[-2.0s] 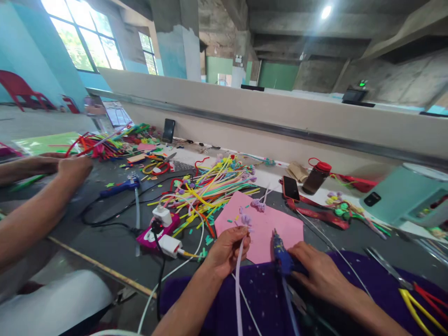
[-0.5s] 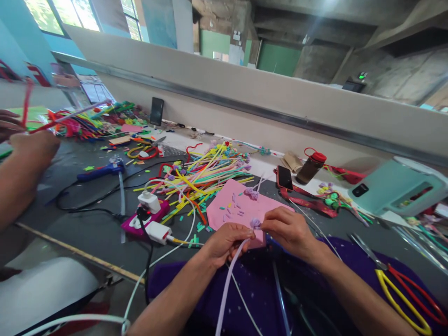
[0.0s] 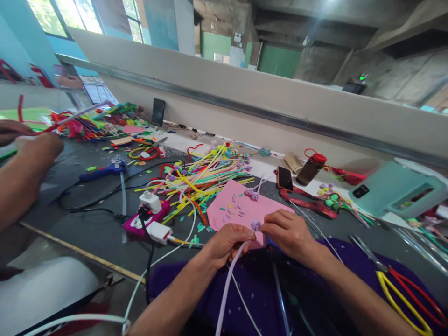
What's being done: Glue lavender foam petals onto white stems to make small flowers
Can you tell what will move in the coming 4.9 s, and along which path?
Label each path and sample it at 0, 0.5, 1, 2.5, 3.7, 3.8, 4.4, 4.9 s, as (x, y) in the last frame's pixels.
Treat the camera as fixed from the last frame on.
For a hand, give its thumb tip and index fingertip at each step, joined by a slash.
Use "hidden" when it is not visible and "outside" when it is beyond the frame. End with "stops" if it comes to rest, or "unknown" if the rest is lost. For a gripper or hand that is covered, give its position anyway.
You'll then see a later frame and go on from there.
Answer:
lavender pipe-cleaner flower with long stem: (236, 258) (234, 257) (229, 257) (247, 249) (241, 246) (238, 244) (256, 249) (260, 246)
left hand: (254, 235)/(251, 245) (257, 236)/(251, 246) (257, 237)/(252, 245) (251, 230)/(250, 235) (248, 225)/(247, 228) (245, 222)/(244, 223) (250, 225)/(253, 227) (246, 221)/(239, 234)
right hand: (267, 231)/(261, 232) (265, 233)/(259, 234) (264, 234)/(258, 233) (260, 235)/(261, 233) (263, 232)/(262, 234) (261, 232)/(259, 237) (254, 231)/(253, 241) (255, 229)/(256, 238)

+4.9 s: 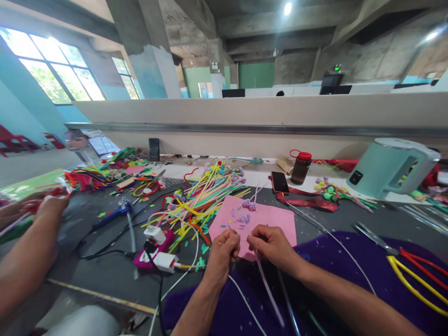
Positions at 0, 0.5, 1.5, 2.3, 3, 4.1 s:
lavender pipe-cleaner flower with long stem: (256, 255) (257, 254) (248, 258) (241, 279) (237, 281) (238, 282)
left hand: (240, 234)/(236, 248) (241, 233)/(242, 241) (241, 234)/(242, 237) (257, 253)/(257, 261) stops
right hand: (249, 239)/(251, 248) (251, 239)/(251, 248) (253, 237)/(256, 244) (265, 264)/(253, 246) (263, 264)/(254, 248) (261, 259)/(256, 251)

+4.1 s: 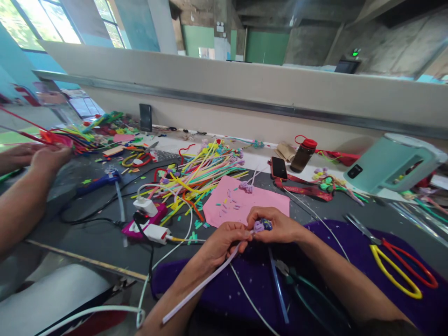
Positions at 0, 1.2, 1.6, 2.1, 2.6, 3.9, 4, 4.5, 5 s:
lavender pipe-cleaner flower with long stem: (230, 259) (235, 253) (233, 246) (233, 243) (233, 241) (244, 243) (246, 244) (249, 246) (252, 242)
left hand: (251, 234)/(250, 241) (251, 231)/(247, 237) (241, 218)/(239, 226) (239, 217)/(239, 220) (238, 218)/(236, 220) (242, 221)/(243, 222) (242, 222)/(243, 225) (242, 224)/(242, 228) (241, 222)/(240, 221)
right hand: (255, 239)/(250, 231) (263, 205)/(255, 196) (260, 210)/(258, 209) (255, 208)/(260, 223) (251, 222)/(248, 223) (242, 229)/(238, 232) (242, 228)/(240, 235) (241, 229)/(243, 242) (243, 226)/(242, 235)

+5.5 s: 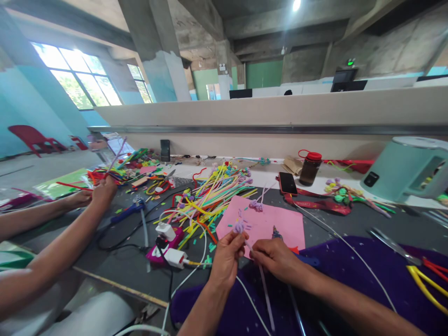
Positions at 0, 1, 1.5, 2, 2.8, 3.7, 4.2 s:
lavender pipe-cleaner flower with long stem: (258, 260) (247, 263) (241, 259) (254, 255) (255, 259) (255, 264) (255, 265)
left hand: (246, 235)/(246, 237) (249, 237)/(250, 242) (253, 234)/(255, 241) (265, 230)/(262, 239) (260, 232)/(261, 236) stops
right hand: (254, 253)/(259, 265) (263, 238)/(258, 230) (264, 229)/(262, 224) (273, 217)/(271, 213) (266, 232)/(269, 236) stops

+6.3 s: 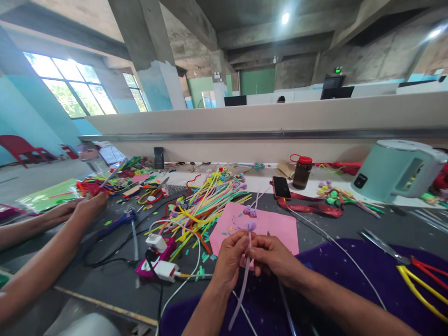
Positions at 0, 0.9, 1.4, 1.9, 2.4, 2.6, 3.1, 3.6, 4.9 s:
lavender pipe-cleaner flower with long stem: (248, 262) (254, 249) (255, 251) (253, 252) (252, 252) (262, 253) (254, 254) (241, 253) (247, 255)
left hand: (249, 238)/(254, 235) (235, 245)/(243, 221) (231, 239)/(243, 223) (239, 263)/(245, 230) (241, 262)/(244, 227) (245, 251)/(252, 227) (245, 233)/(245, 233) (236, 224)/(234, 229) (248, 232)/(247, 234)
right hand: (248, 248)/(252, 256) (256, 248)/(253, 250) (254, 251)/(255, 256) (254, 254)/(256, 263) (254, 257)/(254, 266) (258, 251)/(258, 259) (251, 252)/(252, 264) (295, 238)/(295, 243) unknown

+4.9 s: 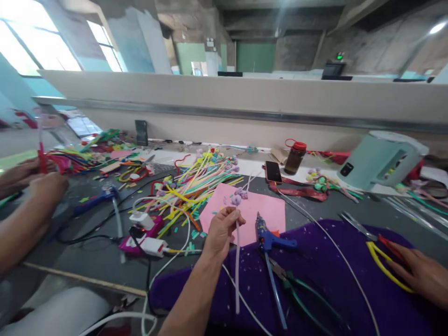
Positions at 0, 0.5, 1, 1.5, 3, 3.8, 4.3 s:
lavender pipe-cleaner flower with long stem: (237, 233) (234, 236) (234, 236) (238, 230) (240, 221) (237, 221) (237, 220)
scissors with red and yellow handles: hidden hidden (338, 227) (259, 205) (248, 213) (250, 212) (251, 210)
left hand: (240, 212)/(239, 214) (234, 212)/(234, 214) (233, 213)/(233, 215) (234, 213)/(233, 215) (233, 210)/(230, 211) (229, 209)/(228, 210) (226, 208)/(226, 210)

